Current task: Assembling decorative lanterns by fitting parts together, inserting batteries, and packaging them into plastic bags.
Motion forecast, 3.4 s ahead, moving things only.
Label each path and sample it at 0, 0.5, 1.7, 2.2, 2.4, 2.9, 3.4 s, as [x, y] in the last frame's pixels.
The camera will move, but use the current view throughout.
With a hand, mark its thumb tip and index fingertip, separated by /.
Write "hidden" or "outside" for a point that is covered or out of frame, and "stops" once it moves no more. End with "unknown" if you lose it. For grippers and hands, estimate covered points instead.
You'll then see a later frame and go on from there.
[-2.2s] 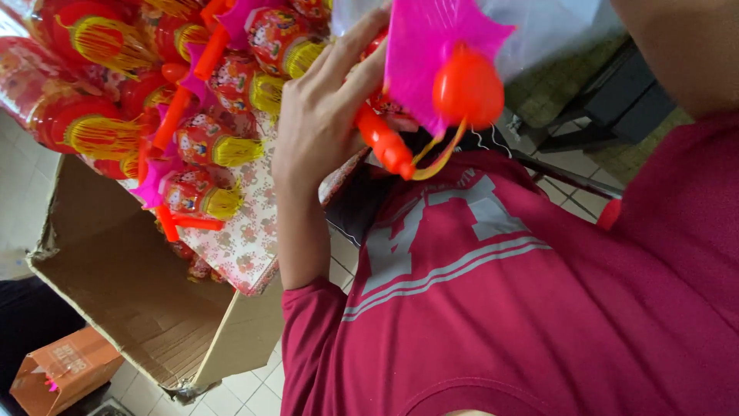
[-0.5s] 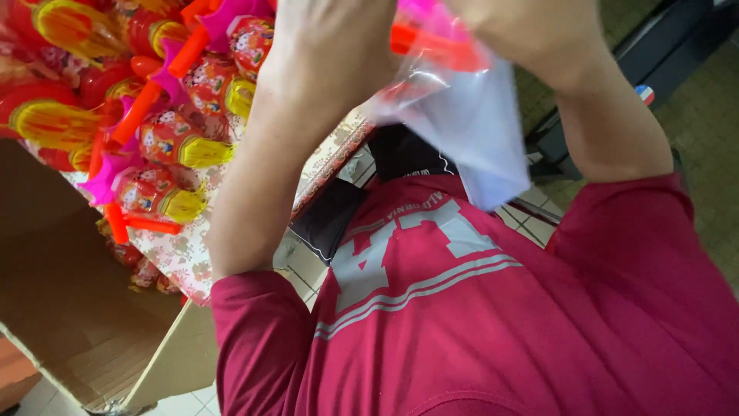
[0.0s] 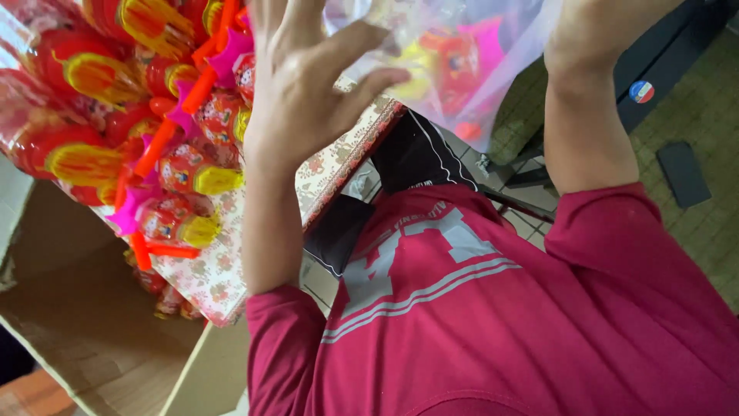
small red lantern with pink canopy and handle: hidden [348, 141] [324, 147] [265, 110] [233, 115] [229, 103] [268, 97]
clear plastic bag: hidden [371, 86] [336, 103] [304, 133] [257, 135] [252, 100] [267, 84]
left hand: [404, 76]/[384, 36] [205, 37]/[179, 36] [222, 157]/[233, 165] [210, 160]/[197, 155] [210, 168]/[204, 164] [252, 177]/[227, 138] [222, 143]/[128, 128]

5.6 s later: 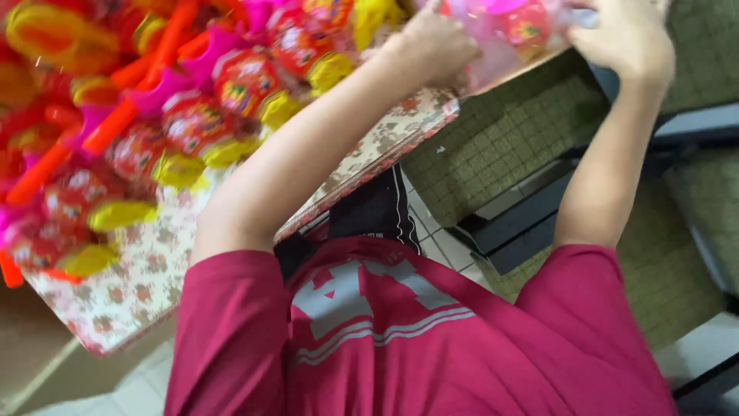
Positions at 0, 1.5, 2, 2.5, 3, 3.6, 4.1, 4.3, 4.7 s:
small red lantern with pink canopy and handle: [517, 23] [488, 5] stops
clear plastic bag: [508, 37] [442, 6] stops
small red lantern with pink canopy and yellow tassel: [199, 119] [137, 102] outside [83, 2] [92, 163] [186, 216] [123, 233] [129, 222] [119, 218]
orange-red tubular lantern handle: hidden outside outside outside outside [51, 179] [5, 173] [2, 173] [21, 157]
left hand: [476, 87]/[474, 60] [37, 139]/outside [47, 122]/outside outside outside [55, 191]/[24, 170] [29, 177]/outside [14, 173]/outside [8, 173]/outside
right hand: [579, 23]/[567, 6] [114, 120]/[87, 40] outside [193, 64]/outside [140, 189]/[92, 104] [220, 244]/[201, 200] outside/[16, 149] [37, 172]/[76, 157] [16, 167]/[31, 143]

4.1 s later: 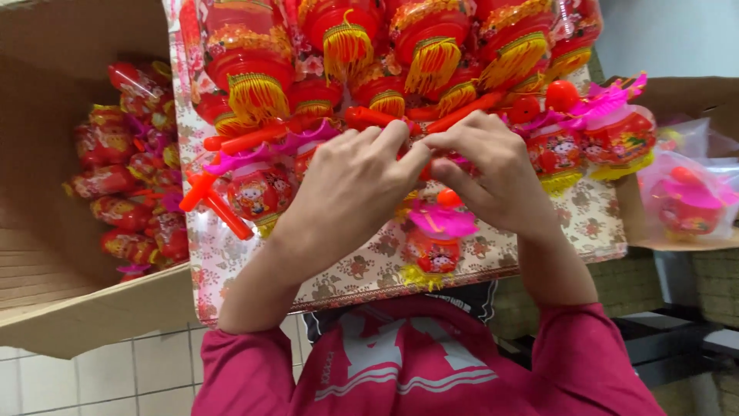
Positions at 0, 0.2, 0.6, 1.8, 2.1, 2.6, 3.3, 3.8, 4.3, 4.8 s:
small red lantern with pink canopy and yellow tassel: [436, 245] [432, 237] [437, 233] [465, 202] [475, 204] [466, 202] [458, 187] [426, 290] [377, 229] [393, 259]
orange-red tubular lantern handle: [404, 159] [383, 154] [424, 155] [451, 147] [449, 152] [451, 155] [286, 65] [287, 108] [321, 144] [366, 132]
left hand: [422, 171]/[416, 147] [411, 163]/[403, 162] [403, 159]/[405, 162] [474, 161]/[467, 116] [481, 153]/[472, 132] [470, 165]/[460, 133] [281, 78]/[309, 49] [280, 151]/[312, 100] [337, 183]/[351, 118] [410, 179]/[381, 111]
right hand: [429, 168]/[424, 147] [420, 169]/[426, 167] [429, 162]/[427, 147] [455, 167]/[471, 131] [476, 167]/[498, 156] [463, 172]/[488, 142] [485, 143]/[489, 115] [558, 187]/[557, 146] [447, 167]/[444, 158] [445, 207]/[443, 191]

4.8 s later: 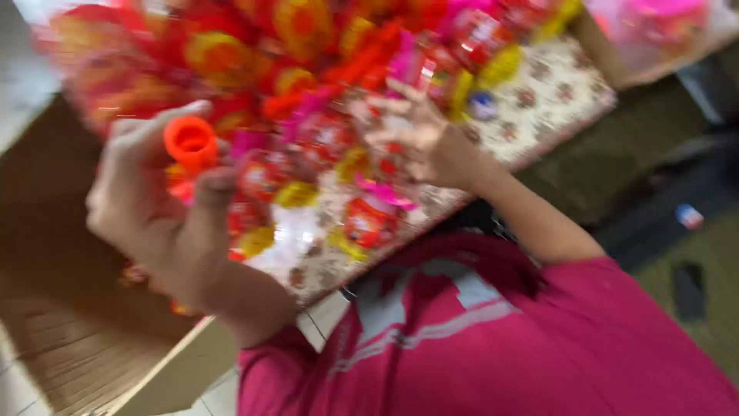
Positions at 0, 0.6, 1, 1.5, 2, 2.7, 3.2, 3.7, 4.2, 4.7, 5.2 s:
orange-red tubular lantern handle: [192, 148] [380, 123] [384, 122] [354, 121] [271, 120] [299, 118] [355, 113] [333, 100] [326, 112] [342, 121] [268, 119]
blue and white AA battery: [478, 106] [478, 106] [495, 98] [499, 106] [347, 57] [325, 100] hidden hidden hidden hidden hidden
blue and white AA battery: [487, 106] [487, 106] [487, 106] [487, 106] [487, 106] [487, 106] [487, 106] [487, 106] [487, 112] [504, 54] [296, 96]
left hand: [231, 175]/[197, 121] [404, 135]/[397, 97] [404, 138]/[403, 94] [371, 135]/[370, 95] [299, 132]/[265, 72] [322, 137]/[298, 74] [368, 125]/[358, 99] [351, 113]/[344, 77] [347, 127]/[339, 89] [345, 132]/[360, 98] [308, 124]/[274, 58]
right hand: [387, 153]/[373, 141] [478, 118]/[482, 105] [496, 104]/[511, 82] [538, 113]/[574, 103] [349, 53]/[416, 27] [327, 114]/[343, 95] [420, 135]/[406, 104] [452, 115]/[466, 86] [473, 119]/[470, 104] [515, 36]/[571, 29] [327, 123]/[370, 80]

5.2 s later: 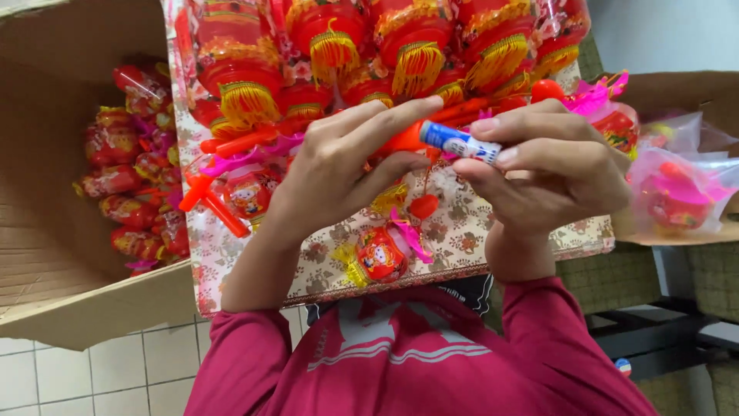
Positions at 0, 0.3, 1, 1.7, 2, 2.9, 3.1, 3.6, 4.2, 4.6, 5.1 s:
small red lantern with pink canopy and yellow tassel: [383, 252] [383, 252] [383, 252] [383, 252] [383, 252] [375, 256] [386, 258] [396, 223] [425, 199] [429, 198] [446, 200]
orange-red tubular lantern handle: [398, 140] [409, 150] [126, 166] [232, 192] [231, 186] [365, 203] [379, 186] [368, 177] [399, 164] [405, 168] [400, 152]
blue and white AA battery: [461, 143] [433, 143] [340, 170] [237, 199] [240, 192] [379, 205] [398, 188] [394, 177] hidden hidden hidden
left hand: [428, 160]/[436, 98] [426, 167]/[432, 105] [83, 156]/[156, 155] [222, 205]/[274, 171] [241, 201]/[280, 170] [399, 222]/[384, 191] [412, 209]/[385, 176] [384, 193]/[372, 167] [415, 179]/[391, 161] [417, 183]/[399, 172] [418, 170]/[411, 124]
right hand: [451, 169]/[513, 158] [427, 173]/[441, 142] [436, 213]/[432, 203] [437, 213]/[431, 192] [428, 228]/[432, 207] [438, 177]/[446, 160] [444, 201]/[459, 169] [406, 184]/[396, 167] [424, 180]/[426, 170] [429, 184]/[419, 170] [443, 161]/[444, 149]

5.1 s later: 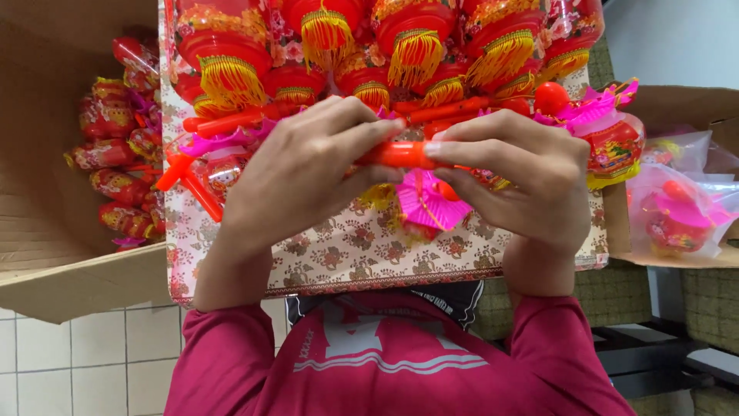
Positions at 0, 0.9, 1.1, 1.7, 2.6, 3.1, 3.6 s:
small red lantern with pink canopy and yellow tassel: [427, 210] [435, 198] [440, 200] [433, 210] [447, 218] [452, 211] [431, 209]
orange-red tubular lantern handle: [385, 154] [388, 164] [395, 164] [410, 158] [413, 164] [412, 159] [424, 147]
left hand: [402, 175]/[399, 125] [421, 167]/[423, 148] [429, 180]/[417, 145] [426, 167]/[415, 137] [424, 180]/[417, 151] [423, 180]/[406, 148] [447, 182]/[426, 118]
right hand: [428, 167]/[429, 155] [442, 179]/[439, 171] [450, 173]/[446, 145] [444, 174]/[453, 153] [442, 179]/[461, 160] [451, 174]/[469, 150] [467, 157]/[475, 125]

